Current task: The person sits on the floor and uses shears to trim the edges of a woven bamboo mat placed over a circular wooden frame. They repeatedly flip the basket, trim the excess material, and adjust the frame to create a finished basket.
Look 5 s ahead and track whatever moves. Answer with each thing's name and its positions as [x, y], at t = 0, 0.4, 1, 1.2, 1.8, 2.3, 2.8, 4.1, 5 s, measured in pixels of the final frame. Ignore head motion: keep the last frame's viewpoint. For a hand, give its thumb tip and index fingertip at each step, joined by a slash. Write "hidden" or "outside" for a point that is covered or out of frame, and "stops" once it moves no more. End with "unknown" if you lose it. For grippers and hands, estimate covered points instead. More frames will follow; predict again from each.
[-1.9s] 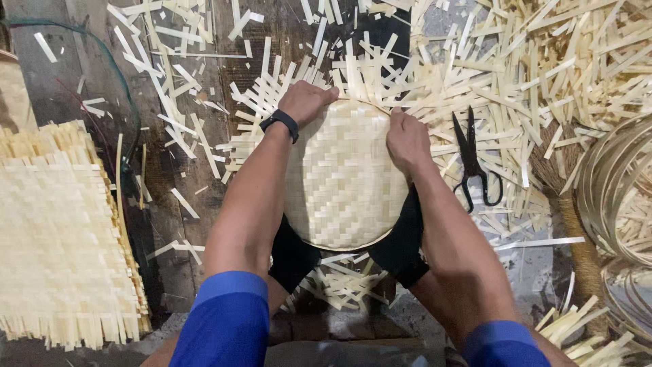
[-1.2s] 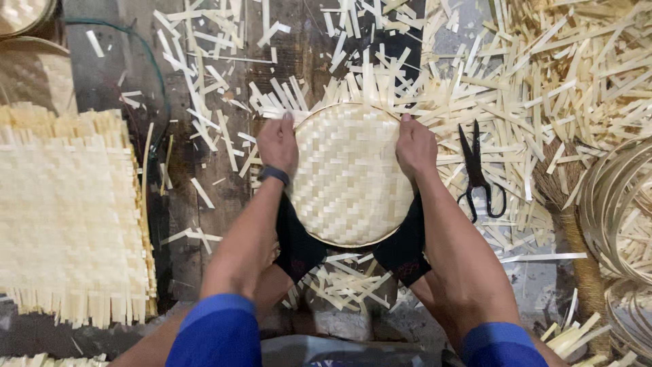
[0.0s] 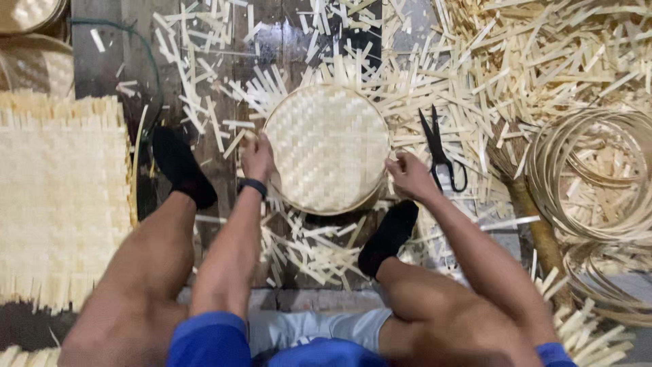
round woven bamboo tray with rim: [326, 149] [339, 114] [341, 161] [344, 160] [335, 156] [328, 150] [327, 154] [321, 144] [327, 141]
round dark wooden mold: hidden hidden [342, 152] [345, 154] [336, 153] [328, 147] [329, 157] [323, 148] [329, 142]
bunch of long bamboo strips: hidden hidden hidden hidden hidden [506, 181] [488, 87] [396, 100] hidden
left hand: [264, 137]/[262, 142] [237, 127]/[249, 124] [261, 104]/[251, 100] [349, 103]/[341, 76] [362, 115]/[352, 92] [327, 162]/[286, 139] [339, 148]/[361, 123] [347, 188]/[338, 151] [342, 171]/[330, 138]
right hand: [388, 161]/[398, 161] [433, 122]/[425, 124] [412, 154]/[405, 153] [397, 188]/[401, 179] [405, 200]/[408, 202] [519, 158]/[515, 163] [453, 146]/[454, 147] [399, 126]/[407, 126] [515, 113]/[514, 107]

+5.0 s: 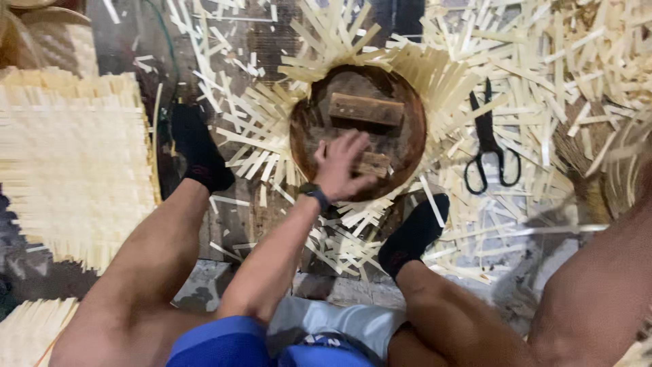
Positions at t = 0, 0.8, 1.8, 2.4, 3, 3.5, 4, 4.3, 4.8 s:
black shears: [487, 143] [487, 143] [487, 143] [487, 143] [487, 143] [487, 143] [487, 143] [495, 156] [442, 159]
bunch of long bamboo strips: hidden [542, 144] [516, 153] [500, 146] [464, 143] outside hidden hidden hidden
single long bamboo strip: hidden hidden [177, 14] [83, 43] [426, 156] hidden hidden hidden hidden
left hand: [369, 172]/[358, 131] [224, 125]/[224, 123] [203, 109]/[198, 107] [192, 106]/[186, 126] [397, 195]/[405, 188] [385, 161]/[379, 139] [382, 186]/[372, 147] [378, 178]/[373, 150] [387, 166]/[386, 140]
right hand: [628, 114]/[629, 107] [470, 192]/[473, 182] [456, 190]/[456, 188] [450, 187]/[446, 185] [431, 192]/[424, 181] outside [501, 204]/[528, 190] [483, 190]/[499, 178] [434, 180]/[455, 188]

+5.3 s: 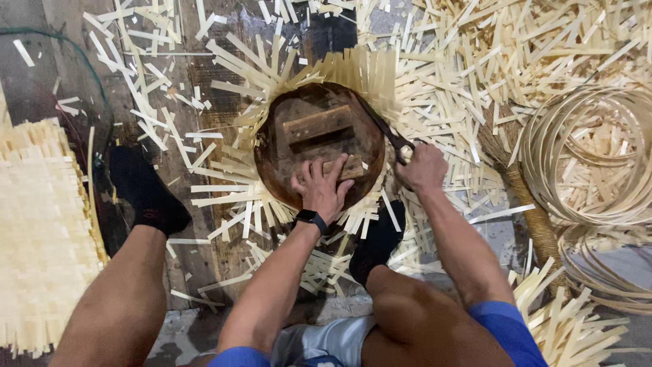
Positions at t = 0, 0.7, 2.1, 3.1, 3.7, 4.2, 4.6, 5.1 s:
round woven bamboo tray with rim: [318, 146] [329, 158] [324, 167] [321, 166] [318, 165] [314, 166] stops
round dark wooden mold: [319, 147] [331, 160] [325, 168] [321, 166] [318, 165] [314, 166] [313, 165] [312, 171]
black shears: [392, 138] [406, 139] [389, 139] [379, 132] [375, 123] [366, 122] [371, 121] [378, 128]
left hand: [349, 183]/[343, 159] [352, 206]/[344, 179] [369, 188]/[322, 147] [363, 196]/[327, 147] [352, 204]/[329, 150] [337, 208]/[332, 155] [326, 211]/[334, 165] [315, 209]/[334, 180]
right hand: [402, 165]/[417, 162] [409, 156]/[435, 156] [401, 164]/[419, 155] [401, 154]/[417, 143] [391, 146]/[408, 132] [385, 139]/[402, 133] [383, 139]/[405, 133] [395, 148]/[418, 140]

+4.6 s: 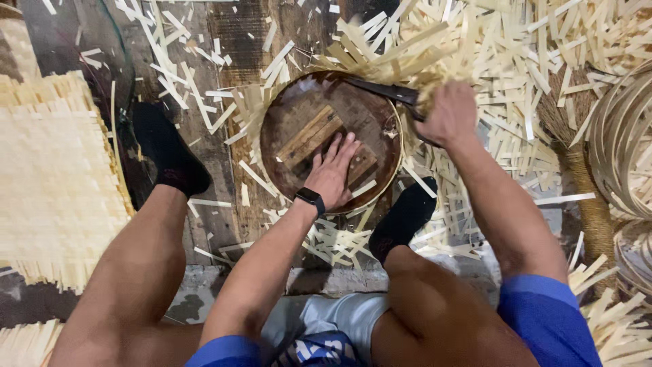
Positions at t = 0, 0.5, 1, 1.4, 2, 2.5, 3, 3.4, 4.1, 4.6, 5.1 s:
round woven bamboo tray with rim: [331, 142] [331, 146] [329, 150] [331, 149] [330, 149] [331, 150] stops
black shears: [401, 95] [409, 105] [432, 114] [417, 117] [420, 118] [412, 116] [419, 120] [426, 95] [550, 56] [482, 120] [482, 120]
left hand: [343, 191]/[356, 142] [332, 187]/[355, 158] [321, 188]/[344, 175] [353, 171]/[310, 129] [372, 172]/[326, 120] [361, 188]/[340, 123] [347, 205]/[354, 133] [346, 204]/[354, 134] [345, 196]/[356, 137] [379, 97]/[372, 91] [385, 102]/[370, 98]
right hand: [415, 113]/[442, 108] [427, 125]/[456, 117] [436, 133]/[466, 130] [430, 136]/[450, 132] [423, 135]/[452, 132] [421, 132]/[445, 122] [435, 133]/[452, 129] [440, 120]/[456, 125] [539, 77]/[552, 88] [422, 162]/[430, 152] [396, 156]/[403, 158]

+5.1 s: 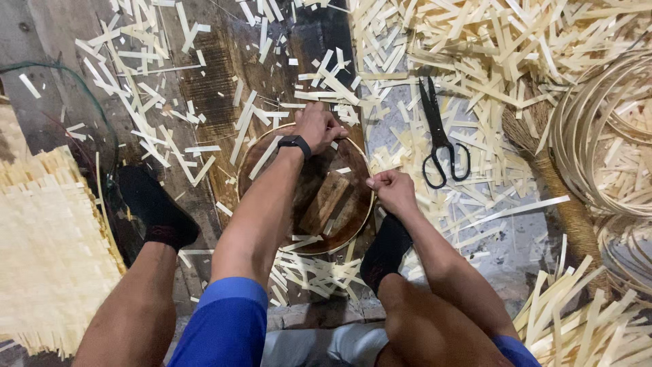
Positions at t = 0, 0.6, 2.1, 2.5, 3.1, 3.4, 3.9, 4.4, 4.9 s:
round woven bamboo tray with rim: [305, 190] [308, 188] [298, 160] [298, 165] [297, 190] [284, 211] outside stops
round dark wooden mold: [307, 191] [307, 191] [307, 191] [307, 191] [293, 199] [299, 235] [350, 247] [343, 207] [287, 214]
square woven bamboo mat: [49, 253] [49, 253] [49, 253] [49, 253] [49, 253] [49, 253] [49, 253] [83, 253] [86, 243]
left hand: [347, 135]/[333, 133] [254, 152]/[247, 152] [290, 220]/[290, 222] [287, 219]/[280, 219] [232, 215]/[257, 209] [280, 217]/[280, 225] [271, 141]/[275, 137] [142, 254]/[108, 261] [162, 258]/[145, 260]
right hand: [368, 182]/[376, 183] [370, 201]/[376, 198] [369, 177]/[373, 176] [361, 184]/[373, 172] [305, 237]/[309, 199] [333, 257]/[335, 198] [400, 214]/[388, 176] [395, 171]/[385, 171] [382, 184]/[382, 207]

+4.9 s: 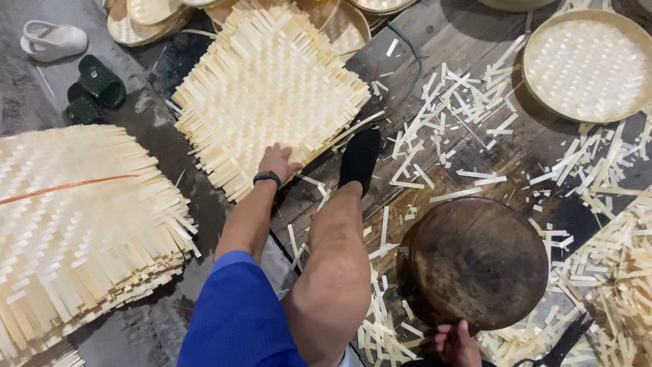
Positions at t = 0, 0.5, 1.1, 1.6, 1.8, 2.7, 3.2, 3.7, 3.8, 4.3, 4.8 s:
square woven bamboo mat: [270, 100] [269, 54] [302, 4] [477, 224] [480, 220] [510, 213] [501, 208] [499, 220] [501, 220] [506, 226] [608, 259]
square woven bamboo mat: hidden hidden [328, 68] [326, 49] stops
left hand: [300, 165]/[288, 152] [242, 65]/[235, 69] outside [410, 277]/[424, 270] [418, 253]/[428, 222] [446, 215]/[452, 179] [427, 259]/[468, 248] [430, 265]/[477, 256] [429, 265]/[476, 255] [431, 268]/[475, 250] outside
right hand: [464, 313]/[438, 323] [487, 324]/[474, 333] [494, 327]/[479, 328] [544, 338]/[516, 321] [493, 312]/[489, 317] [494, 278]/[536, 285] [491, 275]/[536, 282] outside outside outside outside

